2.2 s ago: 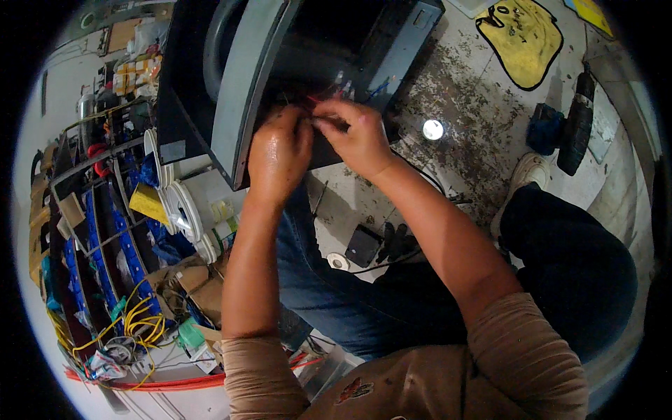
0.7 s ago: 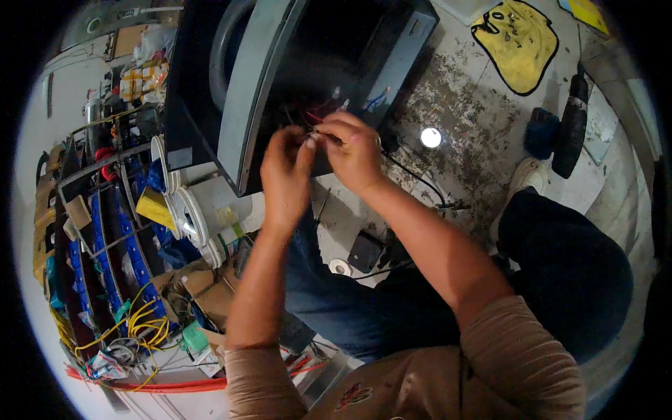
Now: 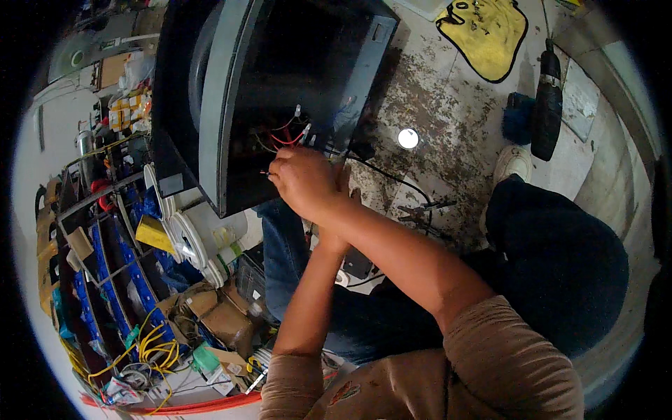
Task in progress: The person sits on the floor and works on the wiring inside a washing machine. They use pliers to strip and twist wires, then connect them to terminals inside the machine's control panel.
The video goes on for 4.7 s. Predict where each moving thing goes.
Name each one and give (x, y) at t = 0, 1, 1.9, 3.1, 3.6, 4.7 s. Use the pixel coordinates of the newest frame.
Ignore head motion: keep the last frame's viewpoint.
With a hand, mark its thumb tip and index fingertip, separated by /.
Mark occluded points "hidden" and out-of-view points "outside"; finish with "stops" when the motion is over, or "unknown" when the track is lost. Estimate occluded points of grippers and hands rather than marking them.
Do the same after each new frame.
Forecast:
left hand: (355, 193)/(344, 168) (289, 166)/(285, 154) (281, 144)/(274, 133) (275, 152)/(274, 145) (277, 161)/(275, 167) (276, 161)/(279, 164)
right hand: (277, 175)/(281, 173) (288, 145)/(286, 141) (293, 148)/(287, 143) (287, 155)/(284, 146) (295, 164)/(286, 157) (291, 164)/(286, 156)

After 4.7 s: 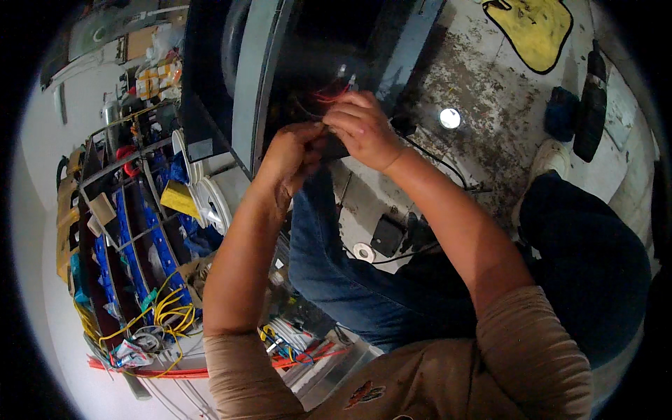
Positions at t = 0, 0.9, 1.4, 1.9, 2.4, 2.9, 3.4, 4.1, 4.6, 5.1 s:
bundle of colored wires with white caps: (326, 100) (323, 99) (323, 95) (323, 95) (323, 95) (323, 94) (324, 97) (327, 97) (339, 91) (338, 87)
left hand: (315, 127)/(318, 130) (319, 135)/(323, 135) (319, 130)/(316, 121) (320, 131)/(311, 126) (321, 132)/(323, 134) (315, 133)/(316, 123) (312, 131)/(315, 134) (320, 130)/(318, 125) (343, 114)/(330, 104) (347, 109)/(346, 96)
right hand: (332, 131)/(326, 122) (331, 131)/(325, 123) (334, 127)/(325, 120) (334, 123)/(326, 114) (335, 124)/(326, 116) (333, 126)/(327, 114) (330, 128)/(324, 121) (333, 124)/(329, 115) (346, 107)/(346, 101) (350, 82)/(357, 97)

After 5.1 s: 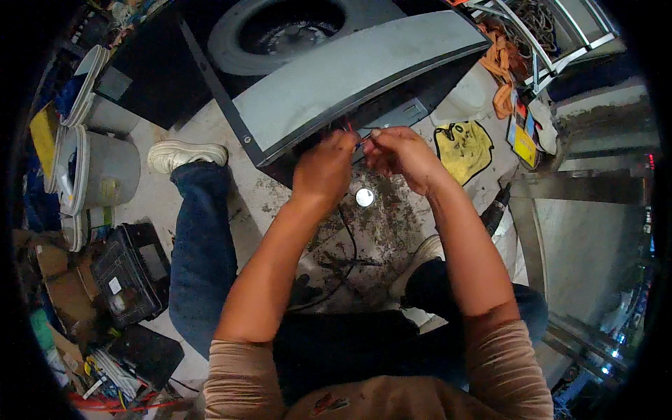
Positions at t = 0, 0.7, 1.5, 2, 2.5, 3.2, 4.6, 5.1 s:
left hand: (344, 152)/(352, 142) (341, 166)/(351, 153) (344, 160)/(345, 150) (343, 161)/(346, 150) (345, 154)/(347, 142) stops
right hand: (374, 135)/(367, 150) (362, 163)/(365, 168) (358, 150)/(361, 165) (353, 154)/(358, 168) (357, 147)/(363, 150) (371, 199)/(375, 196) (370, 142)/(371, 138) (361, 144)/(365, 135)

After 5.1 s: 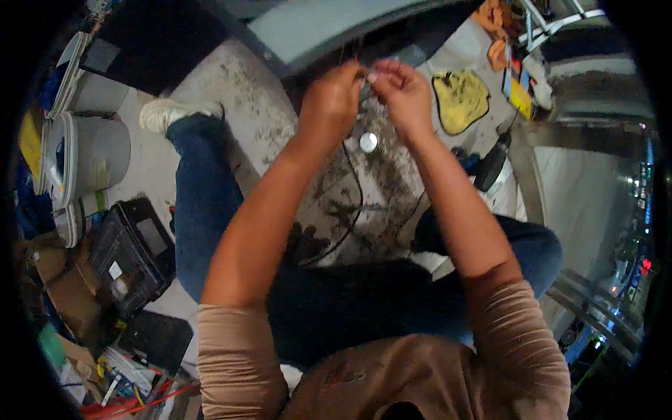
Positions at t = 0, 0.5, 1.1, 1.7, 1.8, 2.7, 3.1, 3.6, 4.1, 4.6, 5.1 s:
wire stripping pliers: (365, 208) (365, 208) (388, 208) (387, 90) (385, 90) (378, 91) (378, 90) (376, 91) (377, 90) (374, 90) (380, 89)
right hand: (370, 75)/(373, 69) (360, 229)/(371, 204) (401, 223)/(391, 208) (381, 116)/(366, 110) (377, 113)/(364, 108) (362, 109)/(359, 107) (357, 109)/(354, 107) (359, 108)/(359, 109) (359, 112)/(355, 109) (356, 113)/(350, 107) (362, 104)/(364, 94)

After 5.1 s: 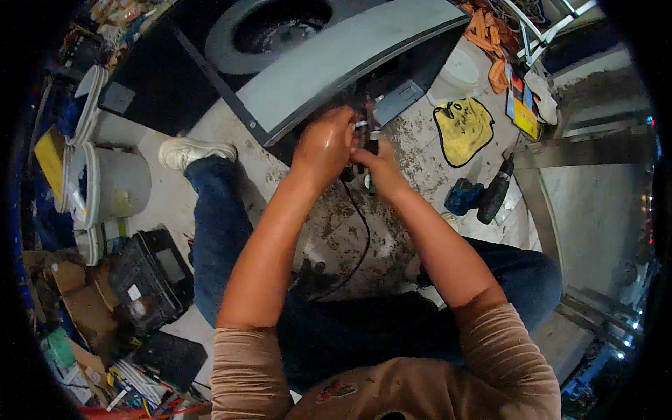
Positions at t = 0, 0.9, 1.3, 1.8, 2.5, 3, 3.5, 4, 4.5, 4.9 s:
bundle of colored wires with white caps: (357, 115) (327, 125) (329, 128) (330, 130) (338, 123) (340, 123) (338, 130) (341, 127) (338, 126) (338, 120)
wire stripping pliers: (370, 134) (415, 197) stops
left hand: (351, 130)/(352, 121) (334, 182)/(317, 163) (326, 153)/(319, 147) (321, 154)/(311, 144) (349, 176)/(335, 139) (360, 170)/(346, 136) (328, 153)/(327, 153) (289, 198)/(283, 180) (277, 201)/(277, 187) (286, 196)/(283, 182)
right hand: (354, 151)/(356, 140) (378, 182)/(387, 165) (348, 158)/(337, 160) (349, 161)/(340, 163) (347, 168)/(344, 171) (364, 158)/(358, 157) (369, 150)/(373, 146) (298, 155)/(300, 135) (287, 150)/(292, 149) (301, 142)/(300, 134)

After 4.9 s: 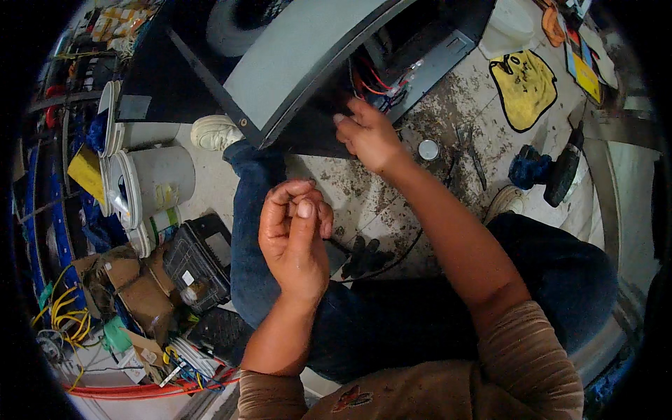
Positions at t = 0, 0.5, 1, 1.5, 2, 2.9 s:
bundle of colored wires with white caps: (376, 86) (385, 78) (388, 79) (371, 92) (364, 91) (365, 96)
left hand: (305, 202)/(302, 183) (304, 206)/(305, 190) (290, 211)/(293, 197) (344, 177)/(343, 163) (378, 141)/(355, 110) (370, 147)/(354, 122)
right hand: (333, 118)/(332, 108) (349, 102)/(344, 95) (339, 98)/(340, 102) (392, 120)/(396, 112) (370, 127)/(368, 120) (377, 111)/(376, 119)

